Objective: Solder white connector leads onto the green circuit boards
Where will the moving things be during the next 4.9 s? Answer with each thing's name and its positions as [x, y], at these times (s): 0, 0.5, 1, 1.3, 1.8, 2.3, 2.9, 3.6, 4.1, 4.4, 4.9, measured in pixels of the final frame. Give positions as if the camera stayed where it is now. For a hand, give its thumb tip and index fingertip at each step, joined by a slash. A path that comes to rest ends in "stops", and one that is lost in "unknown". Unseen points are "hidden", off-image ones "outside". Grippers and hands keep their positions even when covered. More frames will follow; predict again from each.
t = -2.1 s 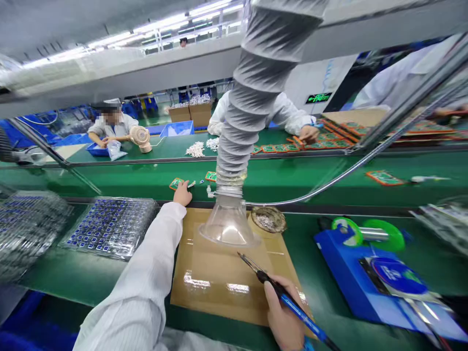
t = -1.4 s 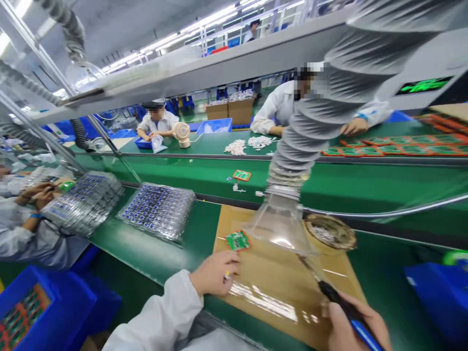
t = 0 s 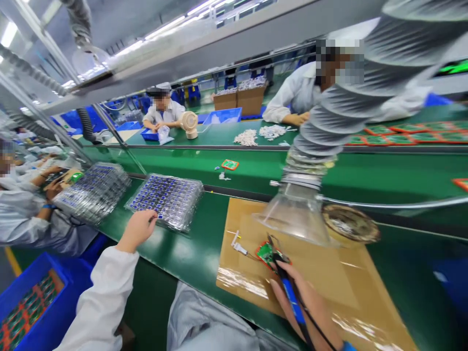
blue soldering iron: [288, 290] [307, 296] [290, 293] [307, 294] [310, 298] [306, 297] [306, 296] [307, 292] [324, 313] [349, 334] [336, 328]
green circuit board with orange rim and white lead: [266, 253] [274, 260] [272, 265] [275, 265] [278, 263] [277, 262] [277, 261] [275, 261] [277, 265] stops
small blue component: hidden [246, 253] [265, 260] [263, 274] hidden hidden hidden hidden hidden hidden hidden
left hand: [156, 219]/[158, 221] [239, 246]/[236, 251] [267, 257]/[258, 249] [269, 264]/[261, 263] [280, 282]/[274, 292] [274, 275]/[272, 281] [274, 272]/[271, 279] [275, 272]/[271, 277] [257, 260]/[257, 267] stops
right hand: [275, 281]/[278, 264] [289, 281]/[287, 262] [277, 282]/[276, 265] [283, 279]/[290, 264] [282, 278]/[287, 270] [279, 276]/[286, 268] [279, 274]/[286, 267] [279, 270]/[287, 265] [294, 281]/[300, 274] [314, 303]/[311, 298] [304, 297]/[302, 295]

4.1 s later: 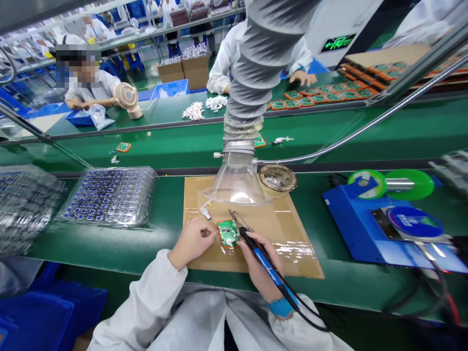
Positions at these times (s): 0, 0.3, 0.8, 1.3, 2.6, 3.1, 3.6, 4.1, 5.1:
blue soldering iron: [263, 260] [279, 270] [270, 269] [271, 269] [305, 222] [307, 274] [296, 273] [297, 269] [243, 242]
green circuit board with orange rim and white lead: [228, 232] [229, 231] [229, 230] [230, 229] [234, 233] [199, 215] [157, 184] [120, 158] [120, 158]
green circuit board with orange rim and white lead: [259, 141] [259, 141] [259, 141] [259, 141] [259, 141] [259, 141] [259, 141] [246, 173] [222, 228]
left hand: [212, 234]/[213, 240] [213, 233]/[212, 242] [213, 233]/[214, 241] [213, 233]/[213, 241] [213, 236]/[213, 237] [193, 201]/[188, 205] [189, 155]/[189, 147] [197, 166]/[200, 165] [178, 238]/[191, 232]
right hand: [241, 242]/[244, 235] [256, 255]/[254, 251] [249, 253]/[247, 252] [249, 253]/[248, 252] [292, 209]/[299, 200] [288, 261]/[289, 251] [282, 265]/[283, 257] [282, 262]/[284, 254] [232, 235]/[234, 220]

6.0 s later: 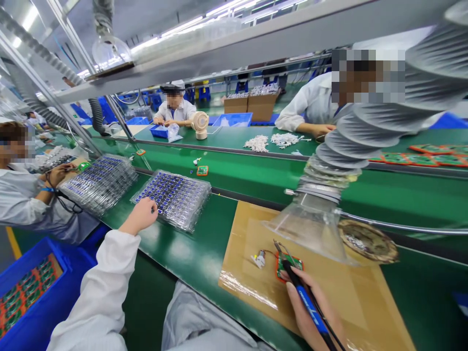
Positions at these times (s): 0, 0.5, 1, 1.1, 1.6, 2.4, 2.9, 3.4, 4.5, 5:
blue soldering iron: [301, 292] [307, 298] [328, 308] [326, 310] [343, 318] [359, 330] [377, 343] [380, 349] [366, 345] [366, 345]
green circuit board with orange rim and white lead: [289, 266] [294, 267] [297, 268] [297, 268] [299, 271] [290, 269] [288, 271] [290, 274] [285, 273] [283, 274]
left hand: [158, 210]/[157, 213] [211, 242]/[208, 245] [285, 291]/[274, 291] [298, 303]/[284, 304] [300, 299]/[297, 306] [279, 263]/[276, 271] [276, 263]/[274, 269] stops
right hand: [289, 283]/[291, 268] [290, 282]/[293, 268] [306, 289]/[307, 276] [305, 289]/[305, 277] [308, 292]/[313, 283] [330, 297]/[332, 289] [343, 309]/[339, 305] [341, 311]/[337, 310] [328, 308]/[330, 308] [328, 309]/[330, 309]

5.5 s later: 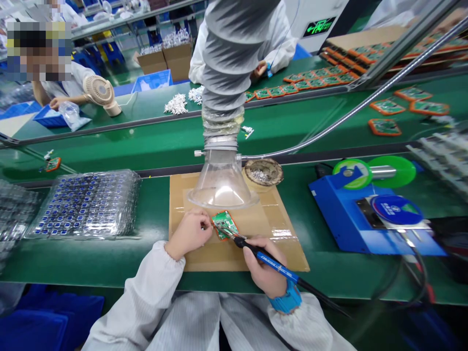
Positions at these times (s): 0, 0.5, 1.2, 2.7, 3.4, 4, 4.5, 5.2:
blue soldering iron: [267, 259] [322, 248] [292, 261] [298, 255] [289, 254] [235, 242] stops
green circuit board with orange rim and white lead: [224, 224] [225, 226] [188, 215] [101, 147] stops
green circuit board with orange rim and white lead: hidden hidden hidden hidden [208, 237] [211, 236] [210, 245] [218, 243]
left hand: [209, 228]/[209, 235] [207, 228]/[208, 234] [180, 200]/[173, 206] unknown
right hand: [245, 246]/[246, 245] [299, 229]/[297, 227] [274, 246]/[275, 237] [280, 241]/[279, 232] [271, 240]/[271, 230] [222, 239]/[221, 223] stops

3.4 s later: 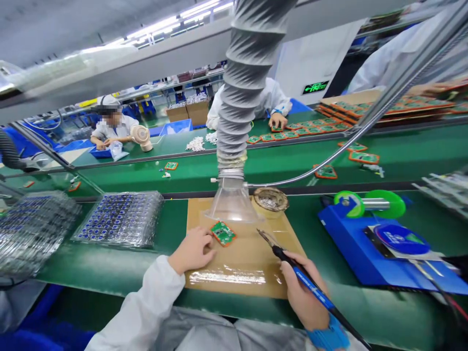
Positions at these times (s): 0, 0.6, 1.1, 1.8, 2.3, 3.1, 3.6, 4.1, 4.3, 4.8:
blue soldering iron: [301, 277] [248, 261] [249, 263] [250, 262] [252, 266] [255, 267] [280, 276] [276, 280] [275, 281] [273, 282]
green circuit board with orange rim and white lead: [222, 233] [231, 244] [230, 251] [233, 247] [231, 248] [232, 245] stops
left hand: [212, 249]/[209, 250] [164, 247]/[171, 239] [108, 238]/[110, 237] [167, 237]/[164, 240] [223, 261]/[223, 261] [229, 259]/[229, 266] [220, 248]/[220, 253] stops
right hand: [281, 260]/[282, 253] [235, 257]/[234, 243] [235, 256]/[235, 243] [236, 254]/[235, 241] [237, 259]/[234, 244] [232, 257]/[236, 248] [257, 260]/[256, 254] [255, 266]/[254, 264] stops

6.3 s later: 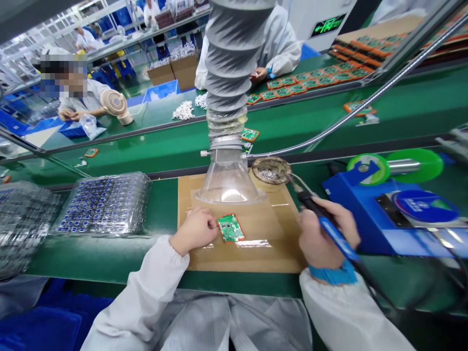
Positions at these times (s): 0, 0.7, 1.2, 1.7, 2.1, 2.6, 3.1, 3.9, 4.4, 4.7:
blue soldering iron: [328, 226] [303, 257] [301, 252] [301, 251] [294, 249] [232, 244] [238, 244] [237, 246] [253, 248] [255, 247]
green circuit board with orange rim and white lead: [230, 228] [188, 184] [165, 150] stops
green circuit board with orange rim and white lead: [249, 136] [249, 136] [238, 165] [225, 200] [214, 231] [201, 231] [212, 239] [218, 235] [221, 232] [222, 228]
left hand: [214, 229]/[213, 235] [178, 182]/[180, 186] unknown
right hand: [294, 207]/[299, 197] [278, 241]/[279, 232] [279, 239]/[279, 230] [281, 240]/[281, 230] [273, 237]/[273, 229] [220, 241]/[218, 221] [228, 244]/[224, 226] [225, 244]/[225, 225] [227, 240]/[233, 226] [228, 235]/[233, 227]

